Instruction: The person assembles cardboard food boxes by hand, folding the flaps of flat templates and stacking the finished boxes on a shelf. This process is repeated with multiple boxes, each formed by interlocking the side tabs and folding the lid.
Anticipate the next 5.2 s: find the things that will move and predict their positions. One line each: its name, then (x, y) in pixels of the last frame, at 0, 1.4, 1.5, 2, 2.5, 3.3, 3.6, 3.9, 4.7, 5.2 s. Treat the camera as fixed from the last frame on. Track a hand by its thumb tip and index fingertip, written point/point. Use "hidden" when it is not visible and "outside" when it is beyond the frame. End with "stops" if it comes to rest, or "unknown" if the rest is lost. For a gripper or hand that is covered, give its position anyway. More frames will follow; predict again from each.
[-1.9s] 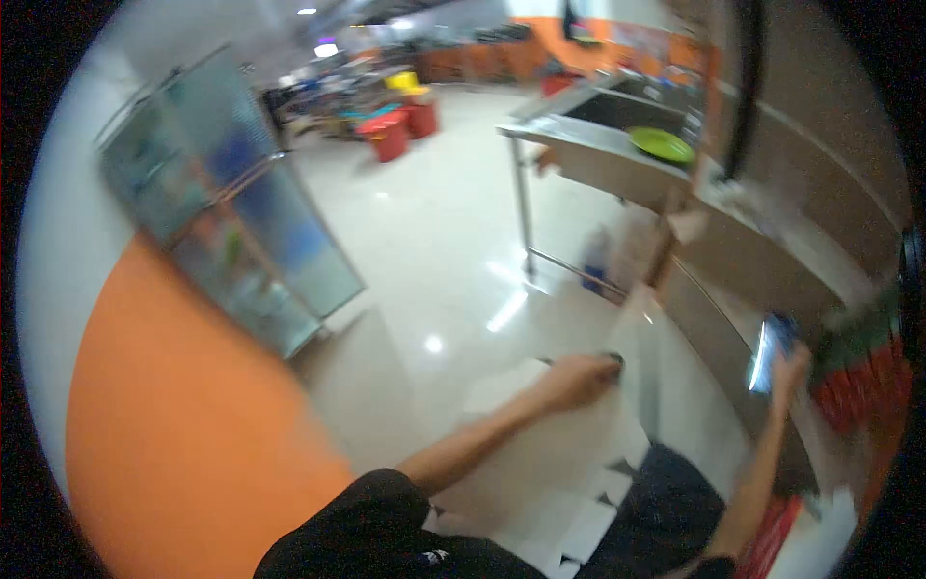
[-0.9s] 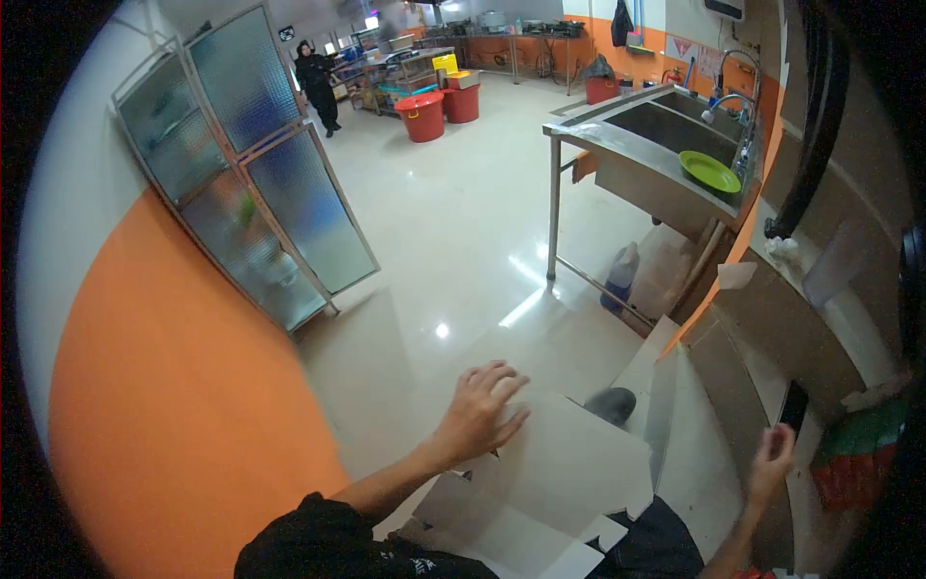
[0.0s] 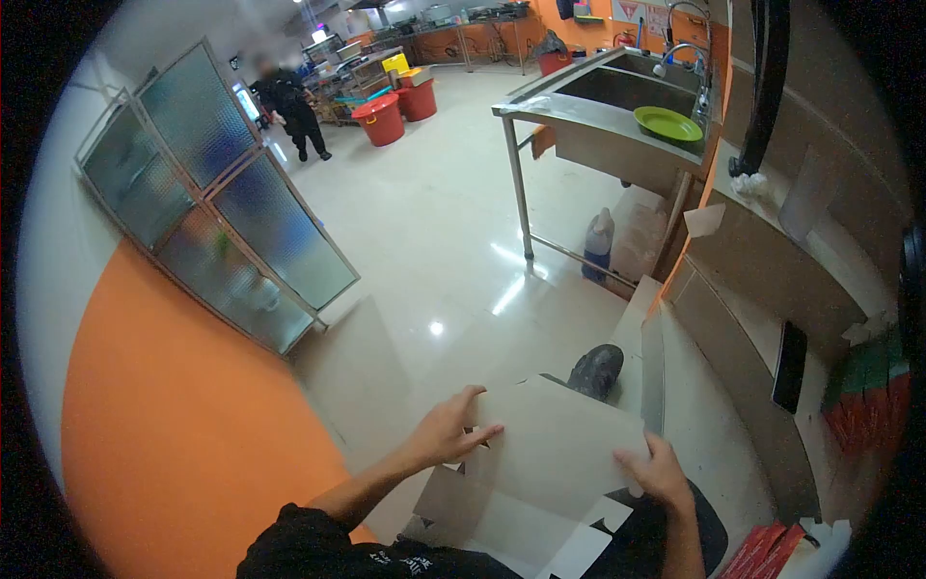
red, green and white cardboard food box: (528, 478) (527, 480) (526, 481) (543, 422) (557, 399) (588, 409) (590, 415) (579, 407) (572, 399) (586, 409)
left hand: (496, 428)/(480, 390) (456, 494)/(453, 476) (457, 493)/(454, 479) (466, 432)/(460, 408) (524, 416)/(485, 383) (540, 424)/(510, 405) (522, 420)/(501, 407) (495, 411)/(486, 401) (506, 429)/(497, 416) (546, 432)/(502, 398)
right hand: (615, 457)/(629, 439) (630, 495)/(635, 484) (621, 517)/(613, 510) (586, 499)/(601, 489) (598, 459)/(604, 454) (569, 509)/(581, 469) (590, 511)/(595, 470) (610, 500)/(607, 470) (609, 469)/(616, 462) (624, 465)/(615, 453)

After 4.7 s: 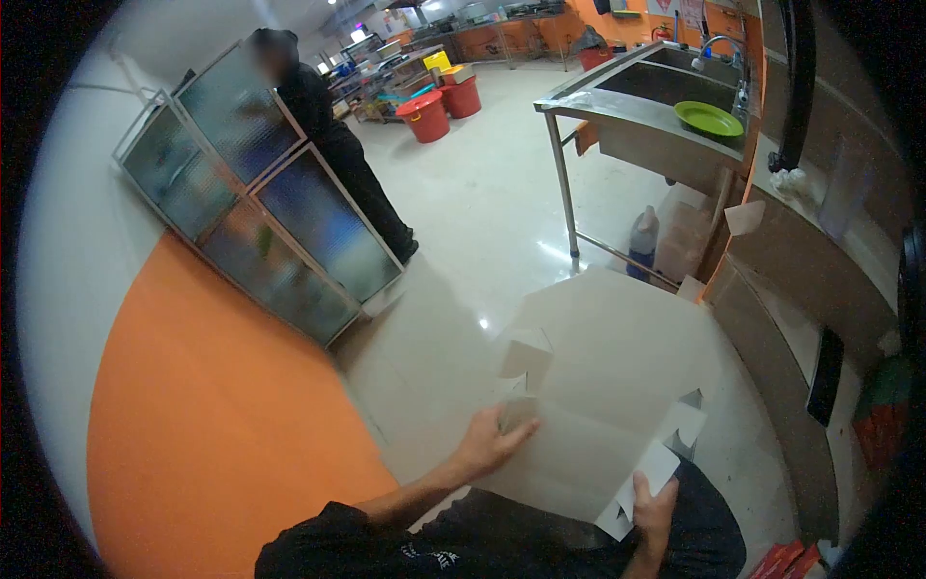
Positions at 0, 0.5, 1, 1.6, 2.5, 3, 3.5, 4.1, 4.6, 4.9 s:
red, green and white cardboard food box: (605, 398) (619, 407) (632, 416) (606, 411) (600, 405) (591, 421) (568, 447) (552, 501) (532, 498) (537, 506)
left hand: (537, 424)/(530, 411) (577, 430)/(536, 393) (583, 425)/(540, 393) (525, 410)/(524, 408) (529, 426)/(522, 404) (530, 423)/(541, 418) (498, 441)/(503, 430) (476, 477)/(480, 453) (473, 473)/(477, 449) (464, 491)/(469, 457)
right hand: (638, 473)/(646, 466) (652, 470)/(645, 457) (664, 497)/(658, 473) (646, 477)/(655, 469) (636, 474)/(662, 462) (638, 473)/(640, 452) (606, 507)/(630, 500) (557, 559)/(593, 549) (550, 574)/(567, 569) outside

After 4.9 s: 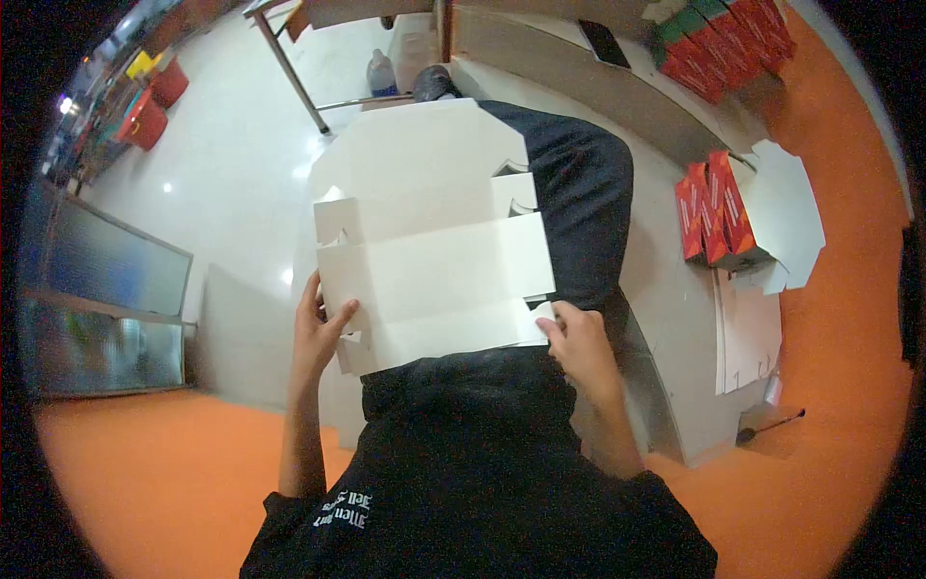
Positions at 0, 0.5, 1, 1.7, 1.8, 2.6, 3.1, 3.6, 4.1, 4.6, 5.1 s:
red, green and white cardboard food box: (430, 243) (453, 203) (510, 175) (487, 155) (506, 154) (569, 231) (509, 203) (459, 219) (447, 248) (466, 234) (465, 236)
left hand: (354, 300)/(331, 268) (370, 311)/(357, 293) (447, 285)/(436, 250) (521, 241)/(531, 219) (538, 245)/(550, 220) (549, 252)/(561, 241) (598, 324)/(595, 320) (469, 332)/(499, 289) (452, 367)/(468, 331) (475, 281)/(482, 271) (504, 282)/(516, 267)
right hand: (542, 320)/(556, 323) (592, 304)/(587, 293) (518, 301)/(529, 272) (518, 377)/(548, 308) (526, 392)/(576, 291) (555, 335)/(613, 282) (603, 325)/(633, 283) (632, 196)/(617, 185) (510, 380)/(511, 361) (577, 296)/(586, 284) (544, 289)/(546, 254)

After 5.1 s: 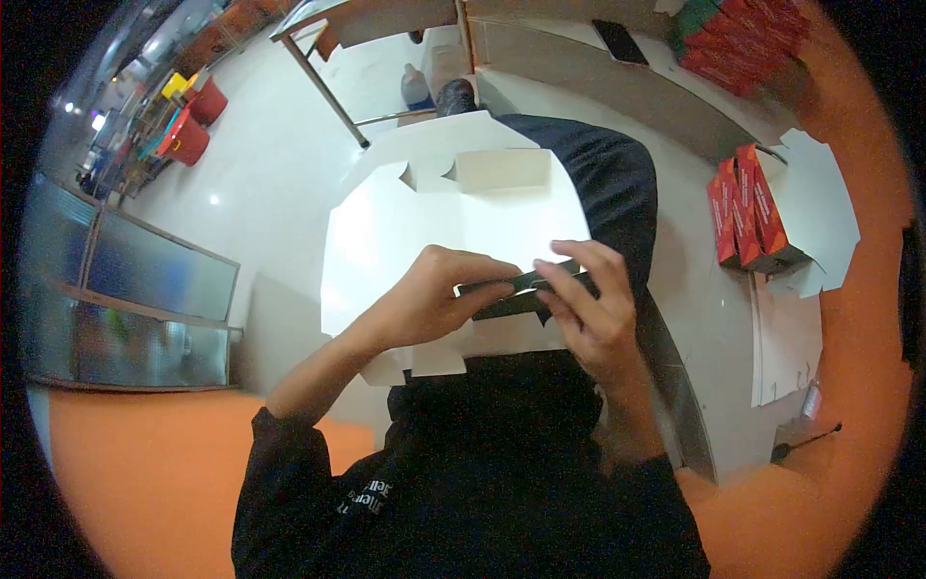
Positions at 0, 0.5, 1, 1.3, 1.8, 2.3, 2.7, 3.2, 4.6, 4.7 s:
red, green and white cardboard food box: (463, 246) (516, 187) (435, 168) (432, 195) (430, 184) (410, 204) (556, 220) (513, 160) (720, 108) (806, 137)
left hand: (503, 290)/(516, 275) (493, 156)/(474, 133) (414, 117)/(462, 98) (524, 231)/(538, 190) (496, 190)/(504, 135) (511, 205)/(512, 144) (514, 240)/(543, 188) (445, 230)/(445, 213) (391, 205)/(376, 160) (378, 220)/(369, 183)
right hand: (544, 297)/(540, 262) (476, 302)/(503, 265) (503, 302)/(535, 246) (559, 238)/(594, 188) (555, 260)/(565, 219) (551, 259)/(564, 217) (654, 188)/(678, 116) (665, 187)/(669, 188) (735, 221)/(778, 170) (793, 238)/(834, 211)

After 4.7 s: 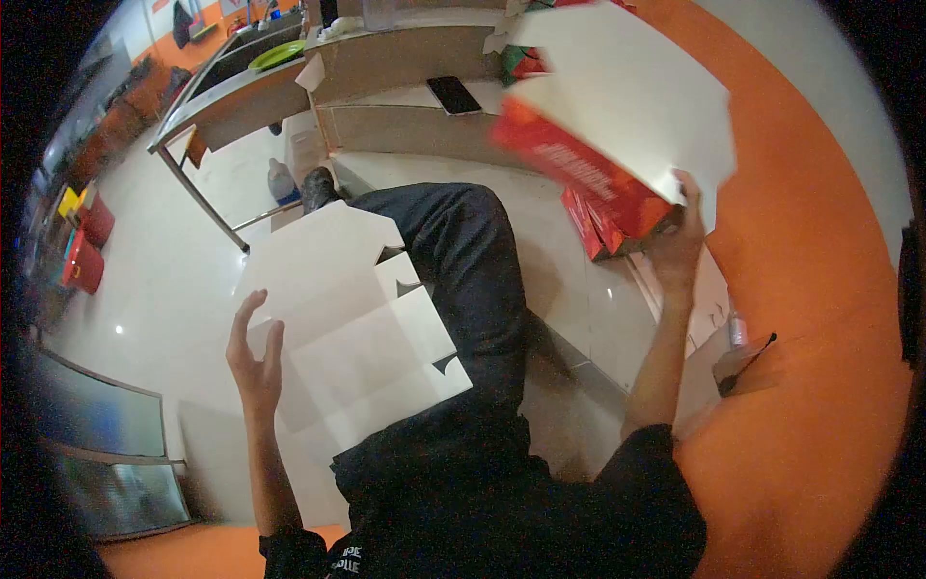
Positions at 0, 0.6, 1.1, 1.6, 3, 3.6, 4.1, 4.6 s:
red, green and white cardboard food box: (615, 130) (648, 178) (605, 192) stops
red, green and white cardboard food box: (354, 327) (351, 328) (340, 333) (348, 311) (355, 313) (305, 286) (305, 287) (361, 239)
left hand: (275, 324)/(259, 294) (268, 352)/(265, 342) (286, 397)/(264, 382) (285, 398)/(261, 385) (379, 362)/(377, 346) (342, 332)/(331, 335) (400, 351)/(391, 351) (416, 359)/(400, 323)
right hand: (638, 215)/(670, 174) (683, 221)/(694, 181) (432, 336)/(438, 315) (455, 325)/(458, 311) (396, 322)/(390, 327) (405, 402)/(397, 360) (426, 346)/(424, 326) (430, 358)/(428, 345)

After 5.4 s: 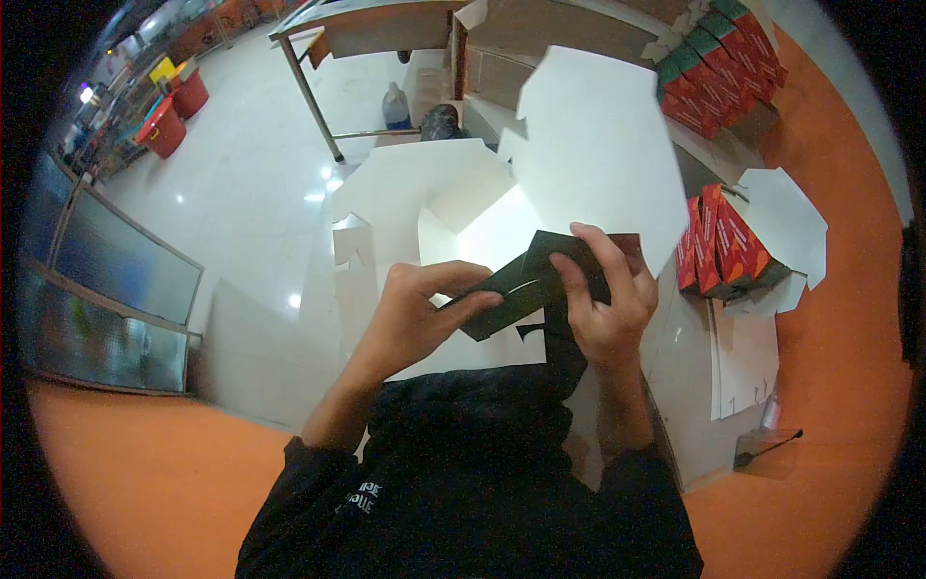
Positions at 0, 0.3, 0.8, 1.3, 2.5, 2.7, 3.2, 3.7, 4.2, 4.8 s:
red, green and white cardboard food box: (557, 224) (511, 231) (503, 230) (541, 225) (491, 270) (483, 262) (486, 228) (487, 223) (525, 250) (538, 234)
left hand: (491, 301)/(489, 278) (491, 298)/(494, 282) (497, 299)/(502, 277) (441, 325)/(455, 244) (496, 300)/(499, 291) (487, 299)/(493, 288) (466, 211)/(469, 196) (486, 223)/(480, 202) (491, 260)/(507, 239) (462, 177)/(432, 161)
right hand: (557, 263)/(575, 228) (539, 289)/(540, 248) (528, 307)/(536, 248) (593, 343)/(628, 217) (559, 308)/(554, 274) (547, 309)/(540, 279) (469, 318)/(482, 296) (512, 280)/(523, 237) (538, 262)/(584, 187) (712, 265)/(728, 241)

